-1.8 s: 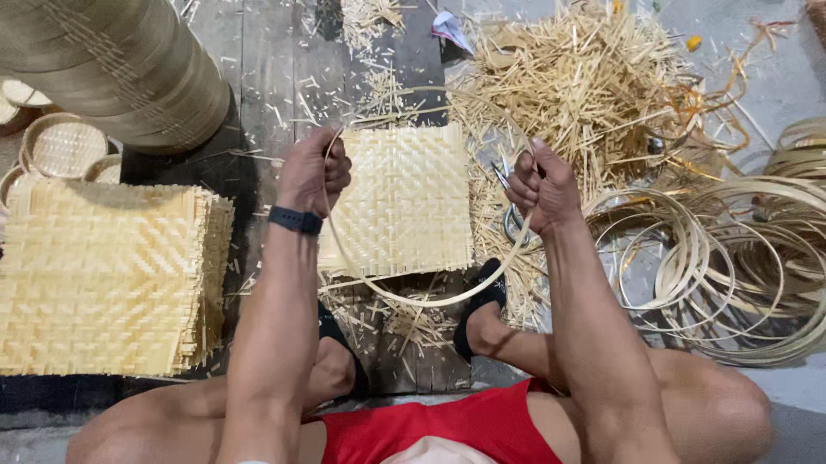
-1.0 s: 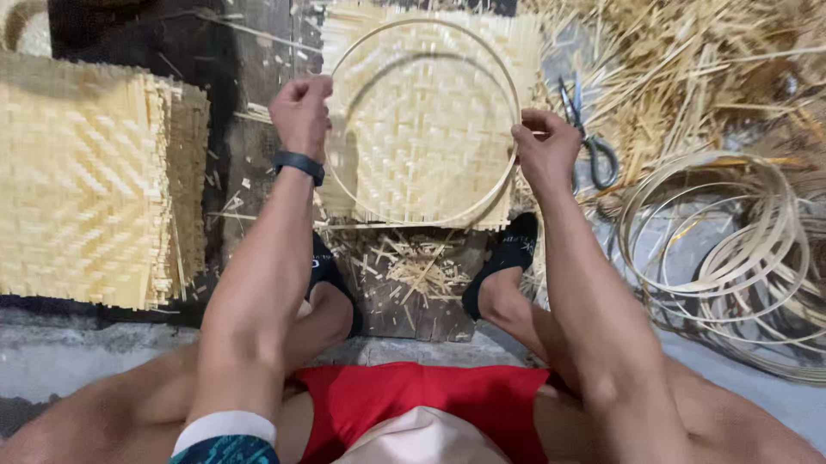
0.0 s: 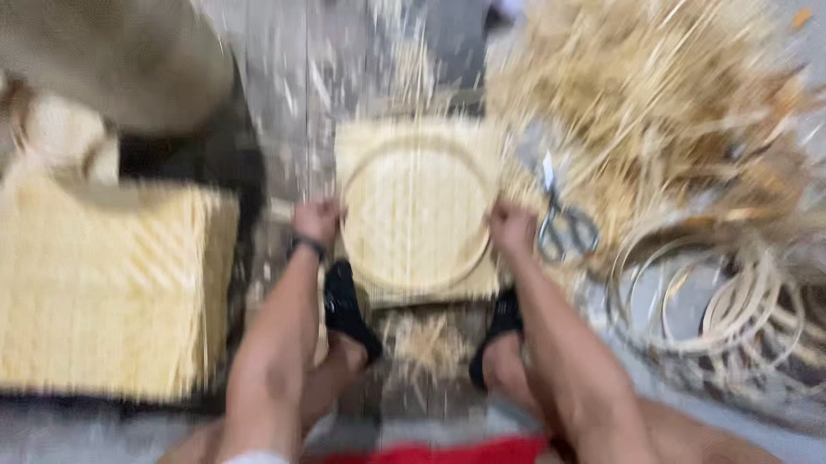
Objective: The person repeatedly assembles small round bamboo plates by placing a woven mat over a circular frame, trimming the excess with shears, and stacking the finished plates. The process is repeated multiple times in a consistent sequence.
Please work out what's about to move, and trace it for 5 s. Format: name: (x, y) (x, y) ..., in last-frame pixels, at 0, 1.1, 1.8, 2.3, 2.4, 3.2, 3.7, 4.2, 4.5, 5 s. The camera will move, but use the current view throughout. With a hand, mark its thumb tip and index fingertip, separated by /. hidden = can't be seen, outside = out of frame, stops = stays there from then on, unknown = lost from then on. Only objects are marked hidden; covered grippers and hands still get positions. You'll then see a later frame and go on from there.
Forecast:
left hand: (347, 209)/(339, 205) (350, 196)/(346, 193) (412, 136)/(410, 132) (414, 129)/(410, 143) (415, 130)/(409, 145) (369, 160)/(364, 184) (358, 165)/(359, 179) (346, 193)/(321, 186) (331, 205)/(324, 203) (331, 188)/(346, 198)
right hand: (487, 215)/(493, 211) (426, 240)/(450, 192) (391, 280)/(394, 230) (428, 127)/(430, 139) (433, 128)/(442, 149) (465, 151)/(464, 174) (380, 283)/(373, 243) (437, 226)/(439, 199) (528, 221)/(540, 209) (500, 185)/(481, 203)

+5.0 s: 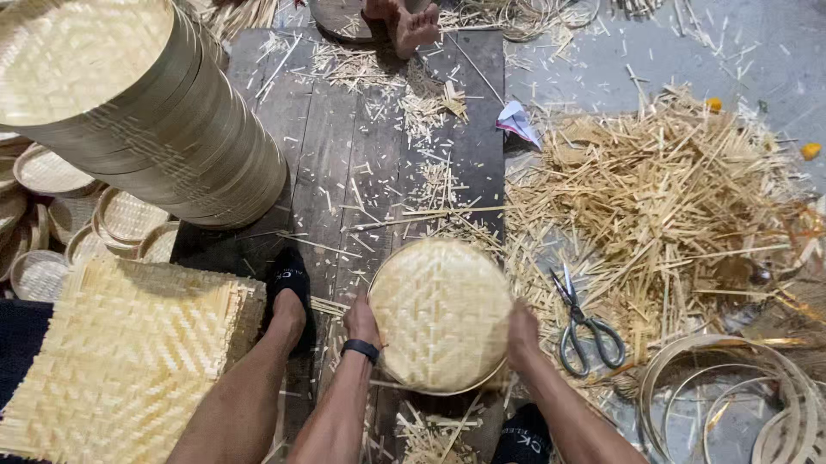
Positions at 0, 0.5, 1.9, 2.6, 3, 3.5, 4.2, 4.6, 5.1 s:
bamboo hoop: (439, 316) (454, 330) (448, 345) (442, 342) (441, 344) (438, 353) (437, 355) stops
woven bamboo mat: (439, 313) (501, 264) (387, 382) (511, 394) (511, 398) (488, 434) (359, 353) (368, 325) (376, 309)
round wooden mold: hidden (454, 330) (448, 345) (442, 342) (441, 344) (438, 353) (436, 355) stops
metal shears: (578, 320) (578, 320) (579, 331) (526, 337) (517, 325) (521, 332) (510, 326) (512, 329) (494, 317)
left hand: (360, 285)/(373, 293) (369, 289)/(387, 295) (496, 336)/(441, 301) (486, 375)/(467, 316) (481, 379)/(468, 319) (465, 402)/(475, 340) (486, 381)/(443, 337) (471, 408)/(448, 345) (448, 420)/(449, 357)
right hand: (524, 295)/(505, 311) (539, 316)/(526, 327) (578, 369)/(607, 352) (541, 359)/(561, 347) (537, 345)/(550, 337) (539, 346)/(552, 342) (519, 345)/(546, 333) (518, 342)/(545, 334) (520, 334)/(534, 329)

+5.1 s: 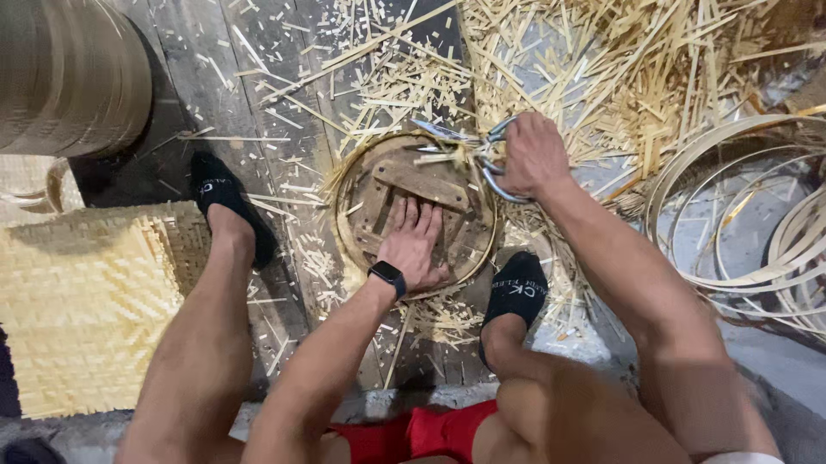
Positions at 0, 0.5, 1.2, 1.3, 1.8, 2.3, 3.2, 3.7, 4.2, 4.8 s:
woven bamboo mat: (338, 178) (336, 263) (321, 196) (323, 193) (338, 159) (365, 129) (451, 127) hidden hidden hidden
metal shears: (480, 150) (480, 148) (514, 160) (493, 156) (478, 150) (476, 145) (484, 145) (475, 146) (468, 149) (587, 126)
left hand: (445, 269)/(434, 208) (471, 200)/(397, 175) (459, 249)/(431, 183) (459, 249)/(432, 183) (440, 269)/(446, 198) (476, 218)/(416, 187) (458, 271)/(436, 207) (435, 285)/(439, 221) (463, 216)/(396, 185) (432, 208)/(404, 193)
right hand: (511, 162)/(528, 151) (509, 170)/(526, 149) (519, 179)/(541, 165) (505, 172)/(530, 159) (510, 165)/(523, 153) (513, 155)/(521, 145) (520, 154)/(529, 147) (516, 149)/(527, 141) (501, 164)/(525, 151) (589, 148)/(600, 148)

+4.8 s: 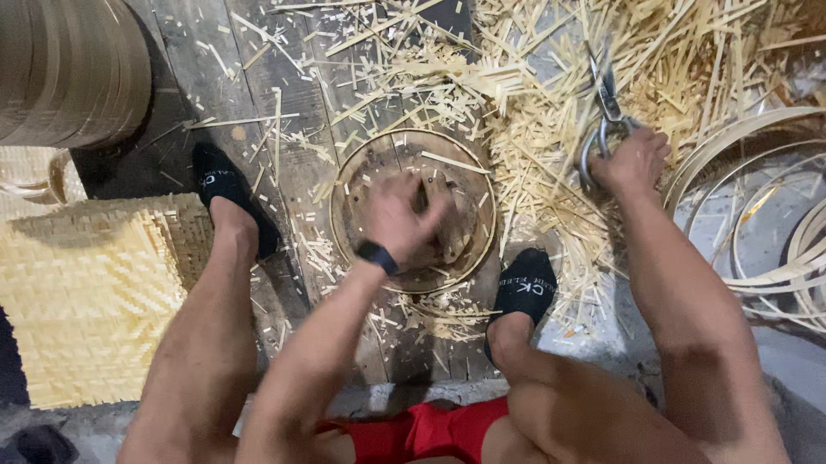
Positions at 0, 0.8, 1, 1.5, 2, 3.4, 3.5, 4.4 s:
bamboo hoop: (413, 211) (415, 214) (412, 210) (426, 182) (428, 178) (417, 171) (413, 169) outside
woven bamboo mat: hidden hidden hidden hidden hidden (417, 171) (413, 169) outside
round wooden mold: (413, 211) (413, 211) (412, 213) (426, 184) (428, 177) hidden hidden (412, 169)
left hand: (440, 201)/(411, 185) (415, 132)/(403, 137) (354, 158)/(342, 164) (378, 229)/(368, 224) (397, 240)/(392, 246) (349, 137)/(337, 118) (435, 178)/(412, 141) (150, 71)/(163, 45)
right hand: (605, 138)/(617, 138) (485, 220)/(491, 226) (485, 232)/(491, 232) (501, 212)/(505, 205) (502, 205)/(510, 199) (510, 226)/(509, 234) (506, 232)/(509, 241) (510, 211)/(507, 219)

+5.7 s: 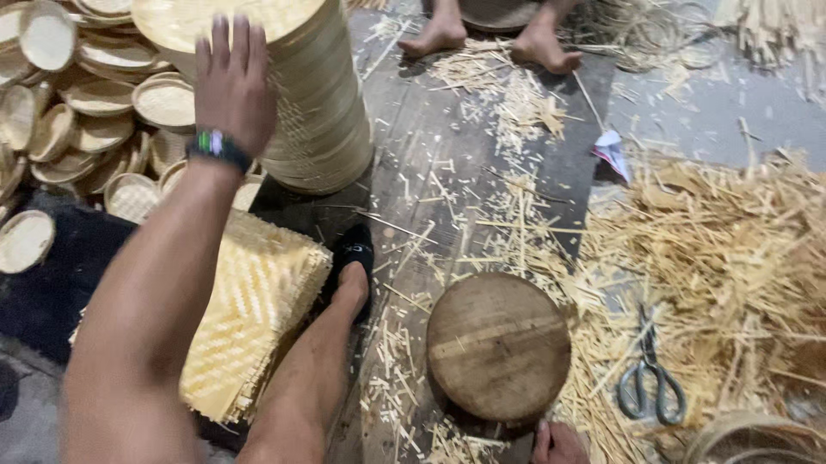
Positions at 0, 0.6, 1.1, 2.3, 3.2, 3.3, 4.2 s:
bamboo hoop: (230, 18) (220, 38) stops
woven bamboo mat: (230, 18) (220, 38) stops
woven bamboo mat: (245, 309) (245, 309) (227, 398) (550, 407) (513, 359) (516, 359) (522, 354)
left hand: (272, 97)/(261, 45) (259, 326)/(250, 314) (243, 325)/(236, 324) (487, 427)/(490, 422) (422, 337)/(409, 338) (422, 339)/(402, 341) (437, 370)/(436, 367)
right hand: (541, 416)/(546, 429) (544, 421)/(545, 434) (545, 426)/(546, 436) (592, 393)/(573, 385) (556, 383)/(572, 381) (554, 389)/(588, 380) (490, 402)/(501, 363)

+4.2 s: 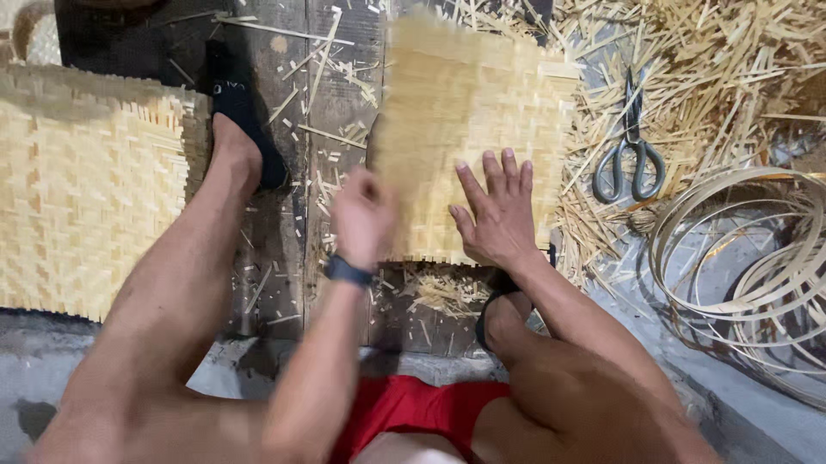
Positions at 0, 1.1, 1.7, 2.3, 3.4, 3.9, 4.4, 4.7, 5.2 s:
woven bamboo mat: (471, 144) (450, 183) (452, 174) (449, 171) (449, 180) (447, 180) (450, 196) stops
bunch of bamboo hoops: (742, 258) (742, 258) (795, 292) (803, 293) outside outside outside stops
bamboo hoop: hidden hidden hidden hidden hidden hidden hidden outside (480, 24)
left hand: (392, 191)/(390, 188) (425, 265)/(423, 181) (437, 242)/(431, 162) (438, 236)/(432, 154) (438, 238)/(432, 158) (434, 227)/(427, 153) (464, 204)/(431, 126) (308, 50)/(379, 43) (232, 43)/(276, 95)
right hand: (455, 208)/(463, 165) (513, 214)/(540, 185) (703, 269)/(702, 267) (708, 268)/(712, 268) outside (819, 309)/(809, 323) unknown

